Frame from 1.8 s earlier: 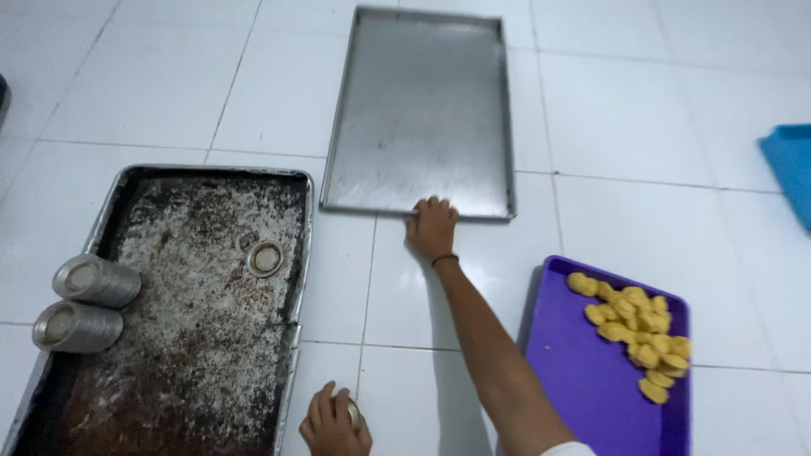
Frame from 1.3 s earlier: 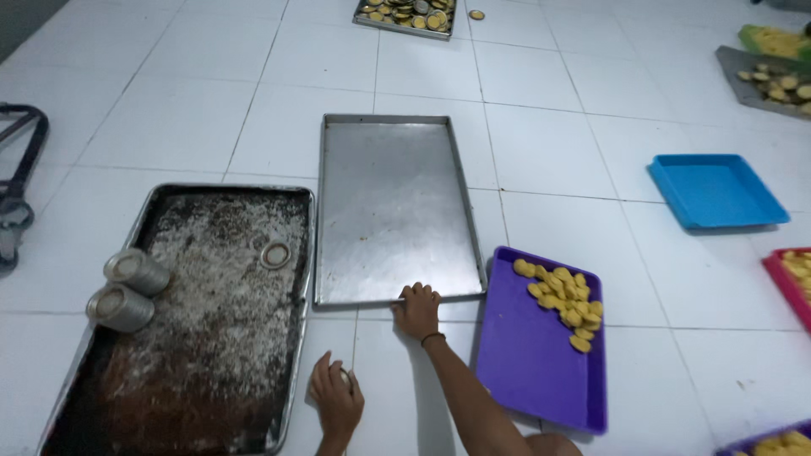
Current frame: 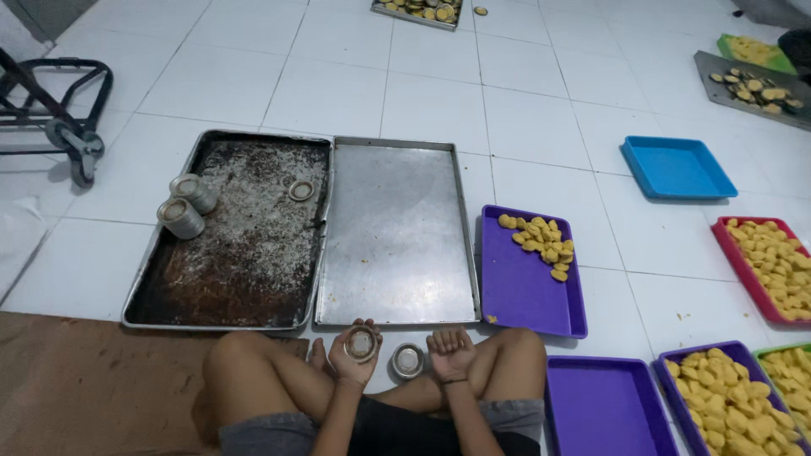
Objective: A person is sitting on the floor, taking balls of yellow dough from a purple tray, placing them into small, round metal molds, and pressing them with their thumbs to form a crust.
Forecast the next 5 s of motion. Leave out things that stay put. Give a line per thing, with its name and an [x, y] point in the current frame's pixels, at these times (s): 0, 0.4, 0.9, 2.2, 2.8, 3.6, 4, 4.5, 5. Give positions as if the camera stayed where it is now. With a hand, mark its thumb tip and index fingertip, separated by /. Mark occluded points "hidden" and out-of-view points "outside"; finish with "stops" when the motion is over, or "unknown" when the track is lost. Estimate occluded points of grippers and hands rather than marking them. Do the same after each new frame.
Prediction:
round metal mold: [360, 343] [348, 375] [335, 400] [298, 436] [294, 434] [370, 351] [379, 362] [376, 377] [377, 346]
left hand: [349, 330]/[361, 322] [325, 366]/[345, 353] [316, 388]/[337, 386] [285, 440]/[289, 431] [285, 435]/[290, 426] [377, 335]/[382, 327] [388, 354]/[388, 346] [387, 362]/[387, 360] [379, 335]/[382, 328]
right hand: [460, 327]/[459, 349] [469, 354]/[472, 375] [478, 369]/[481, 389] [492, 416]/[497, 425] [499, 416]/[506, 421] [486, 317]/[481, 309] [523, 256]/[535, 252] [533, 236]/[548, 232] [468, 260]/[473, 267]

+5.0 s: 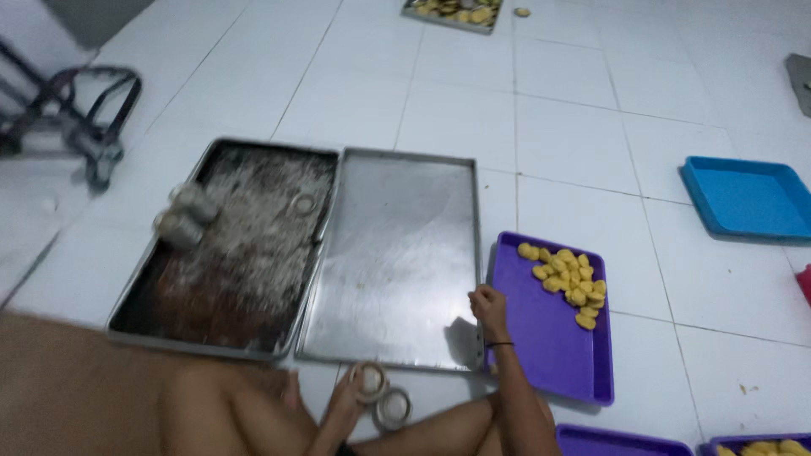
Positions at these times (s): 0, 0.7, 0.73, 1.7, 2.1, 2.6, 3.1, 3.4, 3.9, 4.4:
round metal mold: [369, 381] [384, 381] [383, 381] [400, 380] [448, 282] stops
round metal mold: hidden hidden hidden hidden [398, 399] [404, 400] [399, 388] [391, 376] [395, 381] [408, 363]
yellow dough ball: hidden [387, 379] [386, 381] [401, 378] [449, 281] stops
yellow dough ball: hidden hidden hidden hidden hidden [551, 284] [421, 344] [388, 375] [390, 378] [412, 360]
left hand: [366, 373]/[372, 365] [374, 375]/[390, 376] [377, 376]/[392, 375] [401, 402]/[395, 374] [401, 425]/[396, 382] [407, 408]/[400, 401] [388, 381]/[396, 385] [386, 380]/[387, 365] [403, 382]/[400, 364] [406, 390]/[401, 364]
right hand: [474, 297]/[478, 306] [381, 388]/[378, 380] [381, 388]/[375, 382] [407, 373]/[404, 369] [501, 302]/[517, 299] [542, 287]/[555, 281] [422, 363]/[424, 339] [390, 380]/[390, 352] [398, 372]/[404, 385] [418, 358]/[417, 359]

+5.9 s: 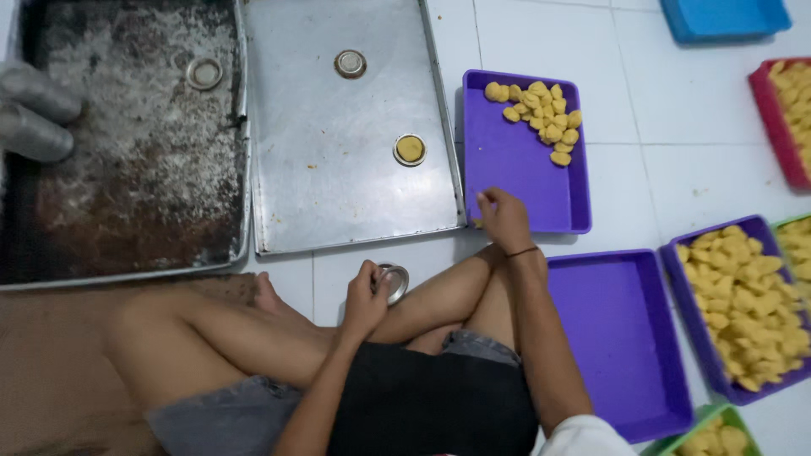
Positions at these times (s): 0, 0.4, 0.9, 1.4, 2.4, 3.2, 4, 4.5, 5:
round metal mold: [390, 282] [390, 283] [388, 283] [392, 280] [376, 262] [381, 275] [381, 283] [359, 185] [359, 185]
round metal mold: hidden hidden hidden hidden hidden hidden hidden [367, 274] [338, 269]
yellow dough ball: hidden hidden hidden hidden [374, 261] [382, 277] [378, 284] [360, 184] [360, 184]
left hand: [389, 284]/[378, 289] [387, 282]/[377, 285] [391, 285]/[379, 290] [386, 278]/[376, 285] [375, 262]/[375, 256] [373, 266]/[375, 256] [366, 263]/[370, 269] [378, 280]/[361, 252] [366, 273]/[341, 262]
right hand: [470, 207]/[473, 209] [474, 234]/[471, 234] [470, 251]/[476, 248] [463, 220]/[464, 234] [380, 267]/[380, 271] [379, 263]/[378, 251] [383, 281]/[387, 274] [443, 227]/[474, 199] [453, 235]/[448, 209]

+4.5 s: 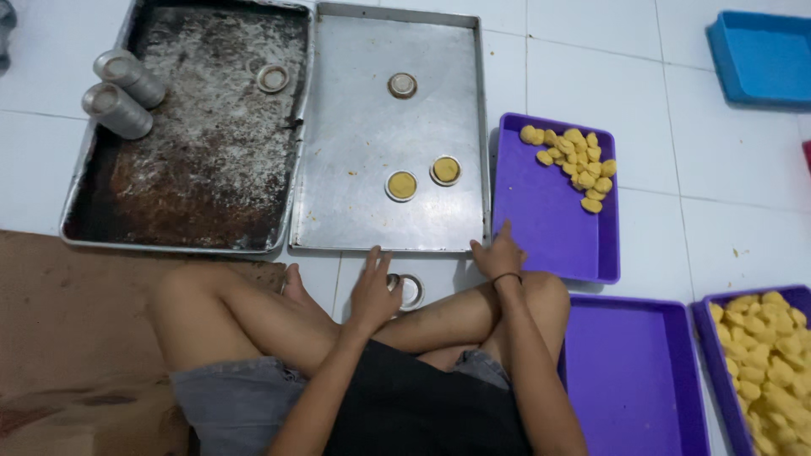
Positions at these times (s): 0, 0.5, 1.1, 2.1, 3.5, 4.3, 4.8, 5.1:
round metal mold: [390, 284] [365, 275] [404, 271] [428, 213] [440, 84] stops
short stack of metal molds: [407, 291] [407, 291] [407, 291] [407, 291] [424, 303] [448, 230] [451, 227] [449, 222]
yellow dough ball: hidden hidden hidden [428, 213] [441, 83] stops
yellow dough ball: hidden hidden hidden hidden hidden [531, 149] [539, 146] [504, 165]
yellow dough ball: hidden hidden hidden hidden hidden [520, 160] [525, 149] [514, 141]
left hand: [401, 289]/[389, 260] [390, 281]/[368, 267] [430, 258]/[438, 254] [433, 205]/[432, 188] [425, 316]/[407, 308] [443, 258]/[452, 220] [445, 257]/[454, 223] [451, 242]/[457, 227]
right hand: [471, 248]/[505, 226] [480, 258]/[478, 232] [537, 164]/[578, 137] [434, 201]/[440, 208] [526, 162]/[537, 141] [539, 142]/[547, 138] [549, 140]/[547, 137] [535, 160]/[529, 178]

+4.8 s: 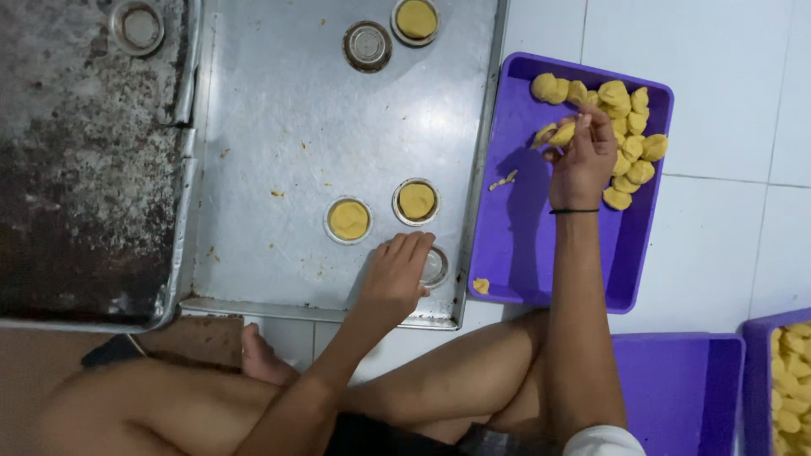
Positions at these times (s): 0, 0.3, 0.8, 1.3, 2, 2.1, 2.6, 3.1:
round metal mold: hidden [428, 273] [406, 237] [408, 242] [421, 158] [401, 43] stops
round metal mold: hidden hidden hidden hidden [424, 268] [424, 268] [431, 268] [406, 238]
yellow dough ball: [565, 132] [510, 168] [409, 234] [407, 242] [419, 157] [401, 42] stops
yellow dough ball: [544, 134] [528, 128] [528, 128] [528, 128] [528, 128] [528, 128] [500, 147] [404, 232]
left hand: [423, 298]/[436, 252] [431, 289]/[438, 269] [395, 233]/[416, 231] [408, 245]/[415, 223] [432, 288]/[417, 231] [420, 309]/[427, 260] [420, 296]/[433, 258] [394, 226]/[409, 220]
right hand: [582, 124]/[580, 118] [560, 166]/[548, 195] [417, 246]/[414, 225] [405, 250]/[408, 264] [463, 196]/[457, 175] [491, 174]/[499, 145] [503, 156]/[505, 143] [421, 227]/[425, 223]

